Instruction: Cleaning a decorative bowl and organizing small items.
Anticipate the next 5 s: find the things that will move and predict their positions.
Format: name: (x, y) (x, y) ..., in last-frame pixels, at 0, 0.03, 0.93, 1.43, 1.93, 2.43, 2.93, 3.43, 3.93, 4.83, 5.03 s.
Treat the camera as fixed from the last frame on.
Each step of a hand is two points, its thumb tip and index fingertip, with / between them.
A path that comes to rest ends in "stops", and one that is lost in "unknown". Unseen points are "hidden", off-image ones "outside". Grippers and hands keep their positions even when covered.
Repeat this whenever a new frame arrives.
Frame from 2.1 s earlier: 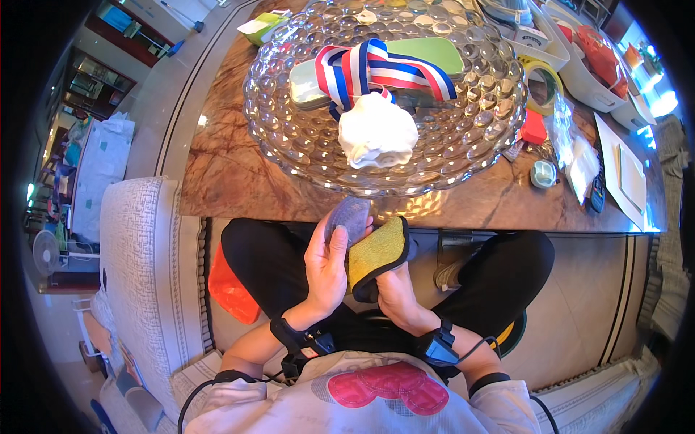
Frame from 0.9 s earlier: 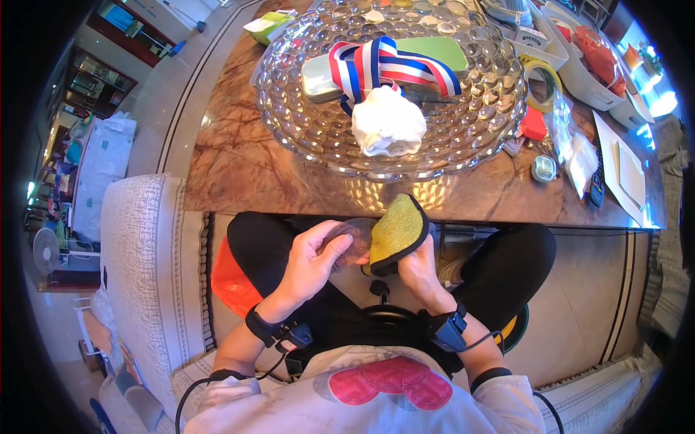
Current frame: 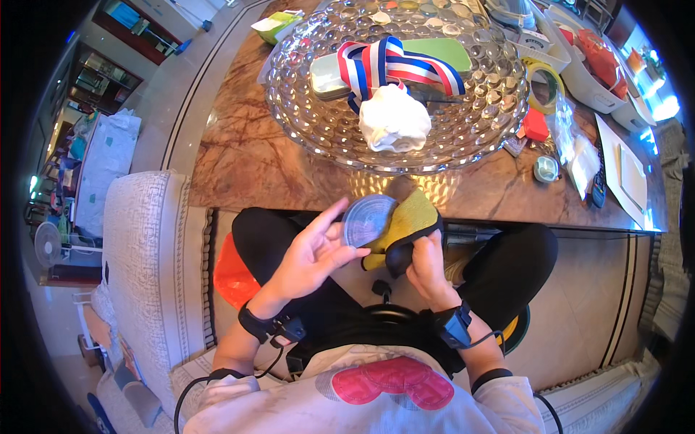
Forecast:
clear round plastic lid: (368, 220) (368, 221) (343, 80) (441, 98) (432, 100) (329, 99) (315, 115) (305, 115) (313, 98) stops
yellow and gray cleaning cloth: (406, 226) (407, 225) (413, 229) (510, 232) (449, 158) (409, 119) (424, 136) (417, 105) (450, 139) (457, 143) (457, 140)
textured glass pedestal bowl: (396, 80) (396, 80) (396, 80) (400, 79) (398, 87) (305, 92) (295, 98) (291, 92) (300, 72) stops
left hand: (354, 244)/(351, 199) (348, 242)/(352, 200) (291, 81)/(311, 56) (311, 89)/(313, 65) (288, 114)/(297, 87) (218, 133)/(227, 110) (210, 135)/(217, 122) (210, 98)/(218, 89) (433, 159)/(446, 138) (445, 126)/(445, 130) (436, 123)/(442, 123)
right hand: (404, 222)/(400, 209) (406, 221)/(402, 206) (424, 210)/(414, 199) (537, 213)/(535, 188) (416, 154)/(414, 144) (335, 133)/(328, 125) (409, 163)/(410, 154) (389, 132)/(396, 129) (450, 179)/(450, 182) (599, 189)/(598, 199) (594, 186)/(603, 180)

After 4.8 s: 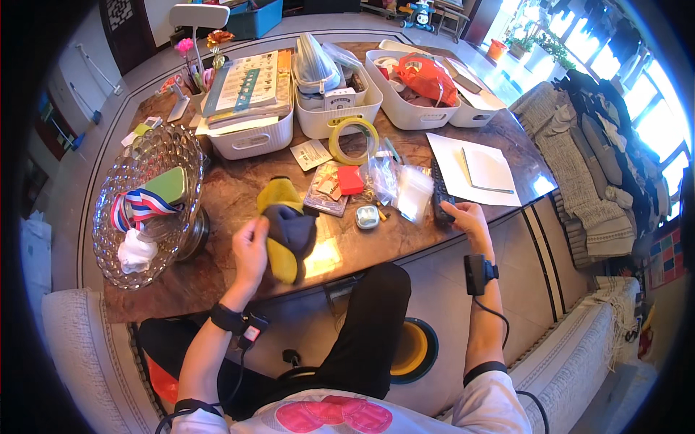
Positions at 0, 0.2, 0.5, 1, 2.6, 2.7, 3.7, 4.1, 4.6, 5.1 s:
yellow and gray cleaning cloth: (283, 226) (283, 224) (289, 224) (288, 223) (262, 216) stops
stack of small plastic zip bags: (414, 193) (414, 193) (410, 197) (413, 198) (331, 248) (331, 249) (332, 246) (330, 243) (332, 247) (324, 241)
large clear plastic bag: (382, 176) (382, 176) (382, 176) (386, 176) (377, 172) (377, 172) (380, 174) (379, 180) (393, 186) (374, 199)
left hand: (265, 218)/(269, 220) (260, 216)/(267, 213) (289, 242)/(284, 226) (290, 242)/(283, 225) (324, 254)/(323, 241) (324, 255)/(322, 241) (322, 250)/(323, 237) (316, 249)/(321, 238) stops
right hand: (443, 203)/(449, 211) (437, 204)/(447, 193) (416, 212)/(411, 162) (419, 208)/(422, 173) (385, 193)/(388, 185) (368, 206)/(369, 197) (377, 189)/(386, 182) (369, 175)/(377, 180) (393, 158)/(401, 157) (370, 188)/(370, 178)

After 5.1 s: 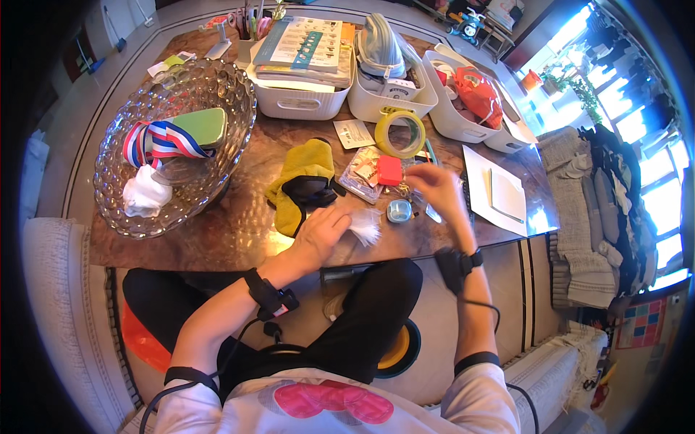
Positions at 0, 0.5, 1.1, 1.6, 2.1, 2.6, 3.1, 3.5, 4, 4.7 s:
stack of small plastic zip bags: (364, 225) (367, 227) (362, 229) (363, 230) (370, 227) (369, 233) (374, 235) (367, 236) (365, 223) (360, 222)
small round pale green container: (399, 210) (399, 210) (399, 210) (408, 209) (451, 188) (466, 176) stops
left hand: (348, 232)/(357, 220) (338, 231)/(355, 217) (340, 233)/(347, 220) (339, 228)/(350, 220) (345, 230)/(362, 218) (343, 233)/(356, 224) (342, 238)/(359, 228) (348, 240)/(354, 228) (346, 223)/(355, 210) (348, 228)/(349, 207)
right hand: (416, 185)/(417, 175) (448, 201)/(454, 181) (415, 181)/(422, 179) (413, 204)/(413, 196) (448, 194)/(455, 182) (461, 184)/(473, 166) (446, 204)/(451, 180) (427, 186)/(432, 185) (369, 242)/(379, 191) (364, 234)/(377, 198)

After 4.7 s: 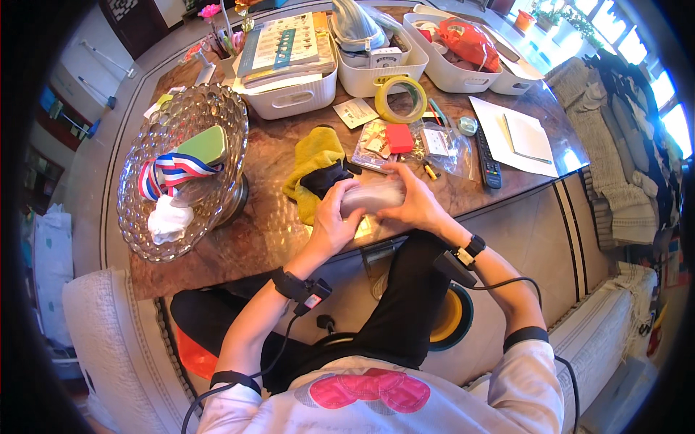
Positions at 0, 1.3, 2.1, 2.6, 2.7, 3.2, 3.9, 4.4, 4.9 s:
stack of small plastic zip bags: (372, 196) (377, 201) (382, 202) (381, 200) (382, 196) (373, 200) (360, 236) (342, 240) (354, 244)
left hand: (363, 206)/(358, 185) (357, 204)/(359, 196) (362, 201)/(362, 194) (373, 206)/(372, 177) (372, 207)/(372, 179) (371, 208)/(373, 188) (371, 223)/(383, 215) (343, 226)/(365, 222) (363, 254)/(376, 238)
right hand: (380, 208)/(383, 168) (386, 186)/(377, 180) (399, 190)/(398, 183) (385, 228)/(390, 160) (386, 221)/(389, 158) (387, 209)/(377, 178) (364, 238)/(356, 227) (353, 291)/(345, 239) (372, 249)/(380, 201)

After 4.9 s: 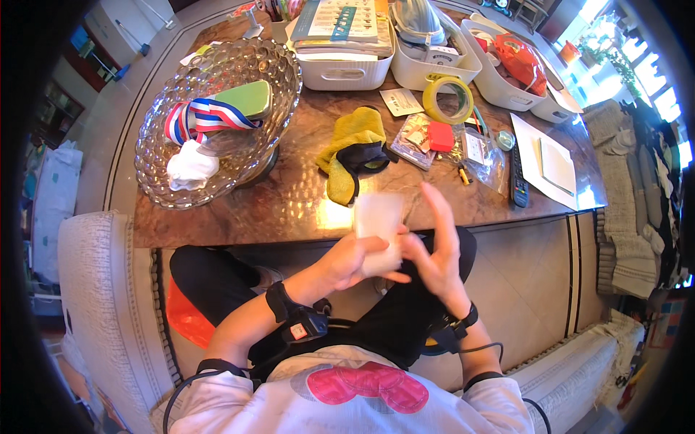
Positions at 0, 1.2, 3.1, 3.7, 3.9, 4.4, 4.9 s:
stack of small plastic zip bags: (379, 230) (347, 211) (342, 202) (331, 217) (326, 199) (331, 209) (366, 197)
left hand: (387, 242)/(402, 229) (346, 218)/(336, 197) (333, 216)/(324, 197) (346, 232)/(361, 207) (339, 207)/(353, 194) (338, 201)/(356, 182) (355, 209)/(347, 178)
right hand: (400, 239)/(418, 192) (358, 215)/(362, 201) (360, 206)/(362, 188) (342, 211)/(336, 190) (345, 200)/(354, 169) (346, 216)/(345, 200) (381, 206)/(387, 184)

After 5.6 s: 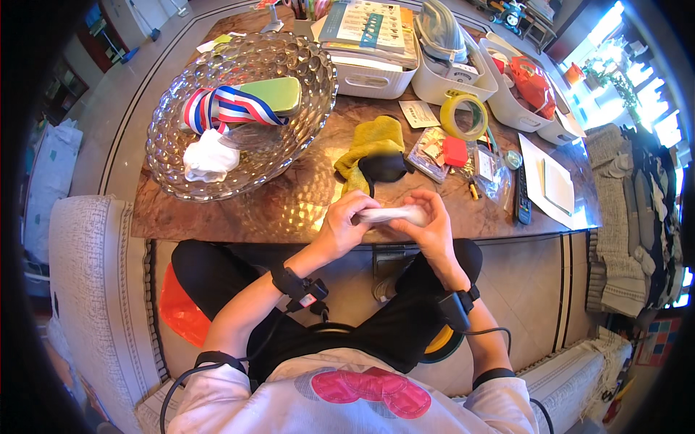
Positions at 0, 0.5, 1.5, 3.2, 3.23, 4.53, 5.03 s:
stack of small plastic zip bags: (391, 216) (385, 215) (398, 225) (374, 214) (367, 209) (332, 226) (336, 221)
left hand: (373, 221)/(377, 203) (386, 223)/(388, 201) (384, 226)/(391, 208) (366, 256)/(387, 225) (366, 254)/(383, 226) (334, 253)/(356, 230) (340, 244)/(354, 219)
right hand: (393, 219)/(406, 197) (387, 220)/(399, 203) (408, 220)/(404, 208) (372, 221)/(372, 214) (373, 221)/(370, 213) (336, 221)/(338, 208) (344, 211)/(343, 198)

